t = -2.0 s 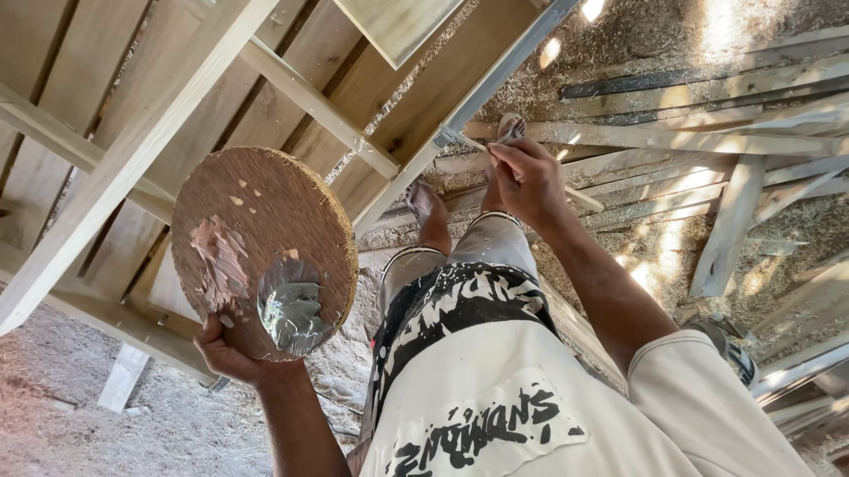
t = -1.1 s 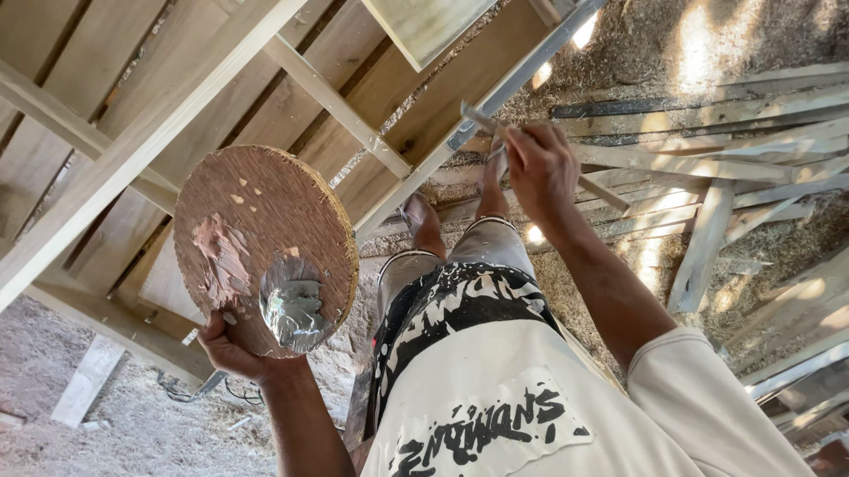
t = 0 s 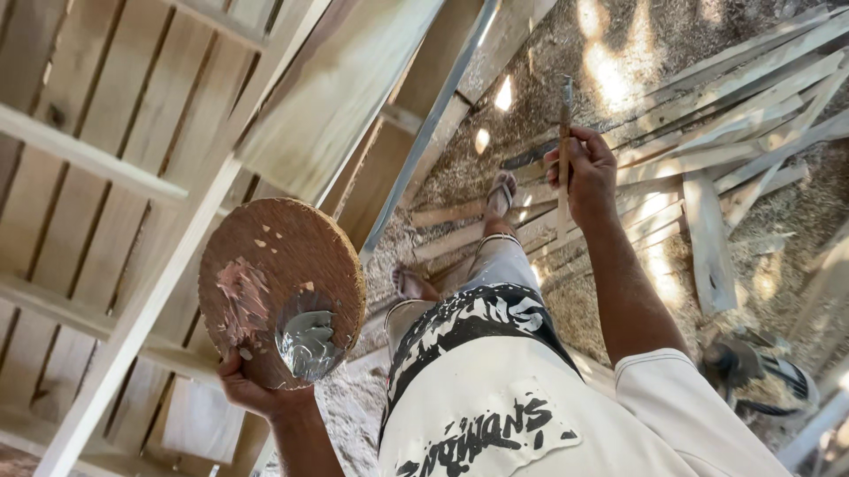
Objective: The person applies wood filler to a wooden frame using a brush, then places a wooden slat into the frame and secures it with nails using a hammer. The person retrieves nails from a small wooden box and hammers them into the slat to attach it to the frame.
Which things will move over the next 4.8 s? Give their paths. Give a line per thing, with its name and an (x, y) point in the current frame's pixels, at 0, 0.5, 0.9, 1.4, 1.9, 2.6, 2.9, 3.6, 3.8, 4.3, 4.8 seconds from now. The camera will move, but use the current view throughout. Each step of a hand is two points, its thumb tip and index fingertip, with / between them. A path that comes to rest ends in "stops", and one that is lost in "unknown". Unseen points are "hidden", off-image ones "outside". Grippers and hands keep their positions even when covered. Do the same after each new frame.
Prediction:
round wooden palette with filler: (283, 293) (333, 223) (354, 213) (322, 191) (308, 182) (319, 181) (319, 186) (316, 182) (311, 180) (311, 164) (315, 171)
thin wooden applicator stick: (565, 156) (547, 109) (528, 73) (527, 103) (538, 89) (536, 72) (530, 103) (548, 70) (549, 65) (542, 109) (542, 77)
left hand: (229, 353)/(231, 311) (296, 281)/(288, 255) (319, 270)/(309, 239) (289, 250)/(279, 223) (269, 241)/(261, 219) (287, 240)/(279, 220) (286, 244)/(277, 226) (282, 241)/(273, 221) (277, 237)/(267, 217) (276, 219)/(267, 197) (281, 228)/(272, 206)
right hand: (573, 139)/(564, 132) (538, 106)/(527, 100) (506, 67)/(495, 60) (508, 102)/(494, 92) (516, 87)/(504, 76) (511, 76)/(500, 61) (508, 106)/(496, 95) (535, 71)/(524, 54) (530, 64)/(521, 49) (522, 111)/(508, 103) (525, 71)/(514, 60)

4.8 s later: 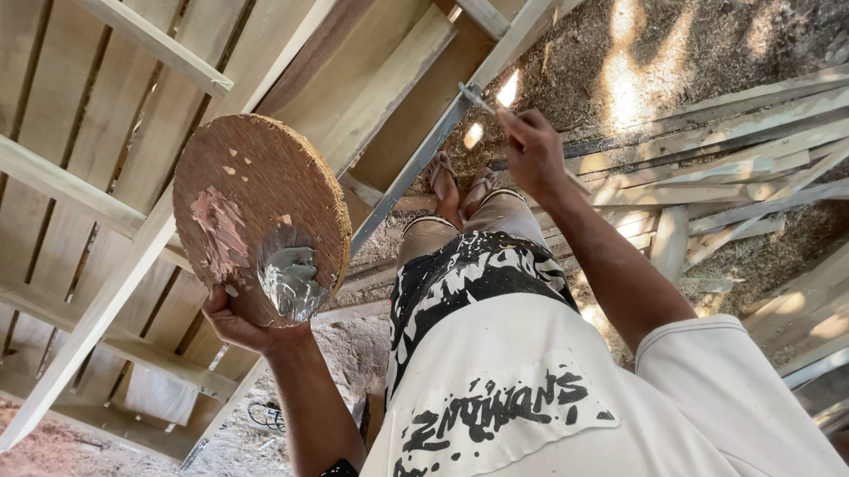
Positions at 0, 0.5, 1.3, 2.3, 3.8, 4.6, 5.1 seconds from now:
round wooden palette with filler: (261, 221) (267, 191) (343, 155) outside outside outside (497, 6)
thin wooden applicator stick: (524, 140) (503, 166) (580, 108) outside outside outside outside
left hand: (216, 290)/(213, 255) (224, 262)/(221, 226) (327, 232)/(311, 202) outside (491, 13)/(459, 1) (488, 28)/(449, 22) (482, 43)/(444, 33)
right hand: (509, 129)/(499, 113) (492, 165)/(480, 155) (571, 100)/(553, 101) outside outside outside outside

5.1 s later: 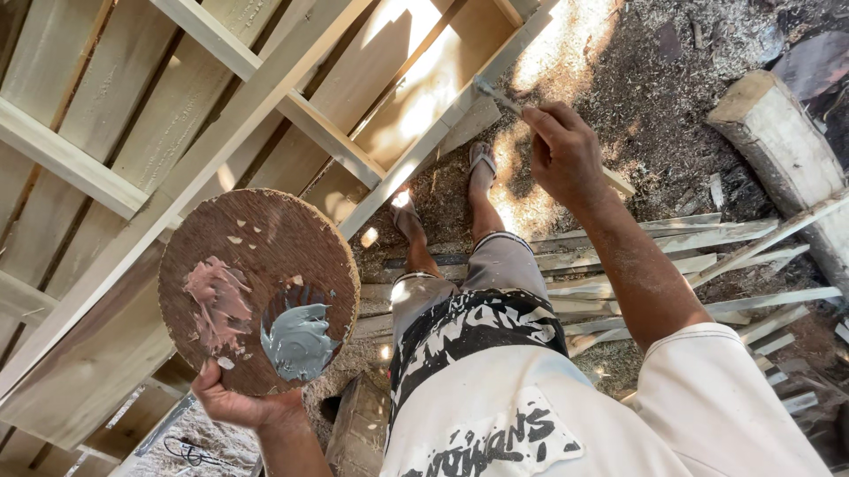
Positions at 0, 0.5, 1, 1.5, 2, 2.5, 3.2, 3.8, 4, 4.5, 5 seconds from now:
round wooden palette with filler: (259, 291) (258, 292) (254, 302) (252, 309) (262, 302) (261, 293) (260, 291) (266, 274) (270, 269) (278, 264) (282, 263)
thin wooden applicator stick: (554, 136) (534, 165) (528, 162) (524, 153) (520, 138) (540, 145) (559, 126) (591, 115) (610, 100) (574, 116) (595, 88)
left hand: (207, 363)/(207, 317) (208, 364)/(209, 322) (203, 375)/(204, 332) (206, 383)/(203, 342) (211, 372)/(212, 329) (212, 363)/(211, 322) (212, 360)/(213, 318) (218, 343)/(216, 299) (220, 337)/(220, 293) (230, 333)/(228, 292) (234, 332)/(232, 288)
right hand: (532, 126)/(522, 114) (511, 153)/(509, 141) (508, 148)/(510, 139) (506, 135)/(508, 128) (511, 125)/(513, 117) (524, 135)/(525, 130) (536, 109)/(539, 102) (554, 101)/(555, 105) (573, 84)/(573, 91) (544, 100)/(546, 90) (571, 66)/(573, 59)

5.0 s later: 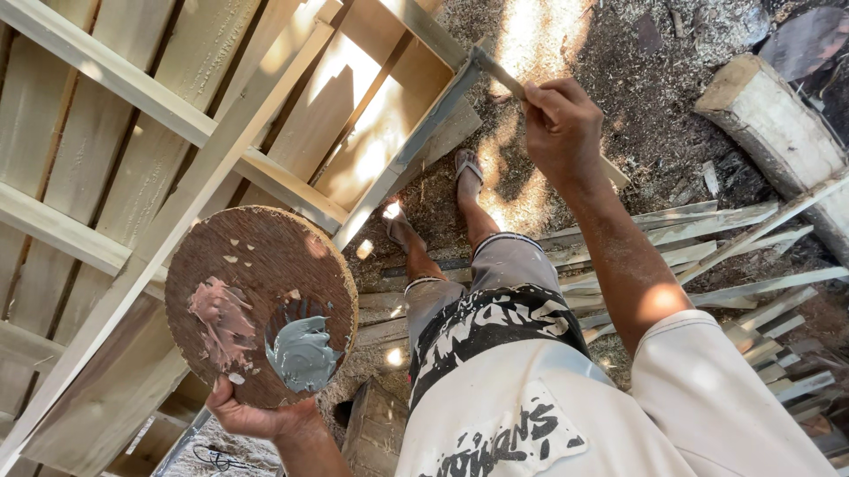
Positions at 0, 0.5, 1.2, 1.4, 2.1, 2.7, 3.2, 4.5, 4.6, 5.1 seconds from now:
round wooden palette with filler: (261, 307) (268, 305) (271, 305) (273, 307) (273, 295) (272, 318) (270, 323) (287, 350) (307, 354) (328, 401)
thin wooden applicator stick: (549, 117) (560, 126) (584, 88) (589, 70) (507, 161) (492, 182) (499, 175) (560, 39) (512, 91) (351, 297)
left hand: (217, 382)/(215, 336) (227, 380)/(222, 337) (231, 379)/(225, 336) (236, 382)/(226, 340) (227, 369)/(226, 326) (233, 395)/(233, 359) (232, 401)/(233, 370) (294, 449)/(245, 424) (352, 437)/(291, 428) (349, 449)/(343, 437)
right hand: (523, 97)/(525, 90) (534, 107)/(535, 97) (533, 79)/(534, 79) (550, 53)/(548, 53) (480, 149)/(478, 140) (465, 174)/(462, 169) (472, 163)/(470, 161) (564, 57)/(562, 48) (518, 98)/(516, 94) (332, 297)/(327, 293)

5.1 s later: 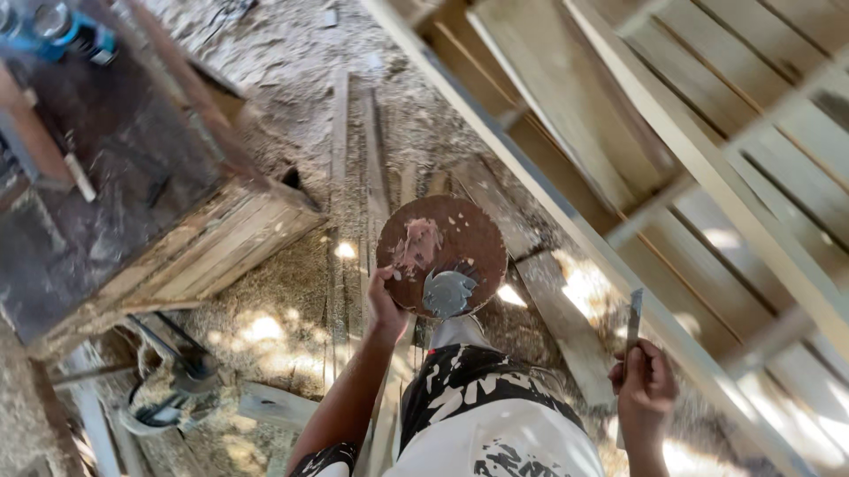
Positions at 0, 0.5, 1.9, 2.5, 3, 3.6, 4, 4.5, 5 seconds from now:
round wooden palette with filler: (442, 257) (364, 262) (185, 174) (132, 154) (131, 146) stops
thin wooden applicator stick: (629, 367) (505, 251) (321, 90) (187, 58) (144, 61) (139, 87) (124, 75) stops
left hand: (388, 269)/(400, 263) (330, 295)/(341, 285) (191, 217)/(198, 207) (171, 156)/(177, 156) (186, 164)/(199, 155) (213, 181)/(232, 176) (221, 174)/(228, 180) (265, 125)/(267, 137) (333, 138)/(339, 163)
right hand: (634, 350)/(630, 341) (510, 244)/(507, 236) (329, 97)/(331, 97) (197, 66)/(198, 65) (152, 66)/(153, 74) (154, 92)/(148, 103) (219, 111)/(225, 113) (411, 213)/(411, 230) (443, 283)/(426, 291)

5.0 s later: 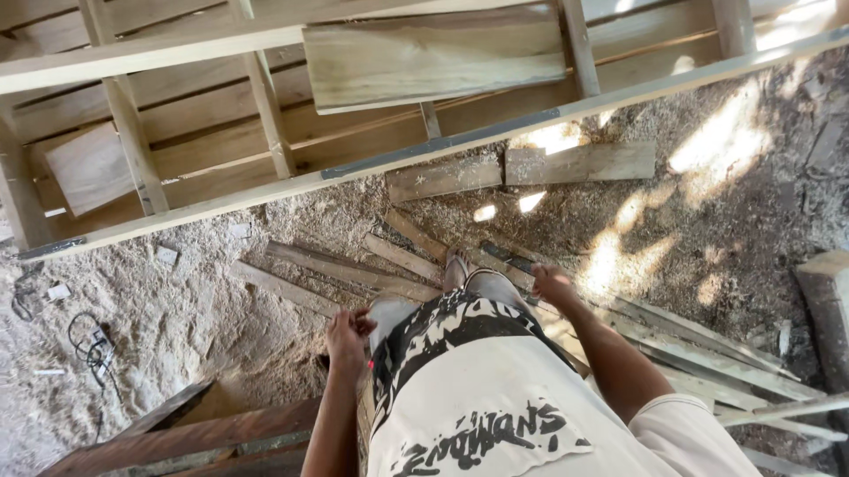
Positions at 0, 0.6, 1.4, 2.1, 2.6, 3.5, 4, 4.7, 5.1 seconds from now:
short wide wooden slat: (435, 57) (435, 57) (437, 63) (457, 55) (465, 106) (432, 126) (435, 130) (433, 136) (432, 137)
left hand: (340, 309)/(367, 314) (327, 257)/(339, 269) (337, 80)/(321, 72) (290, 125)/(270, 102) (300, 157)/(283, 139) (311, 166)/(296, 152) (311, 169)/(298, 153) stops
right hand: (530, 261)/(528, 281) (552, 251)/(549, 264) (549, 41)/(566, 34) (600, 32)/outside (601, 85)/(625, 55) (572, 91)/(582, 75) (567, 97)/(580, 80) (562, 105)/(575, 90) (559, 107)/(571, 92)

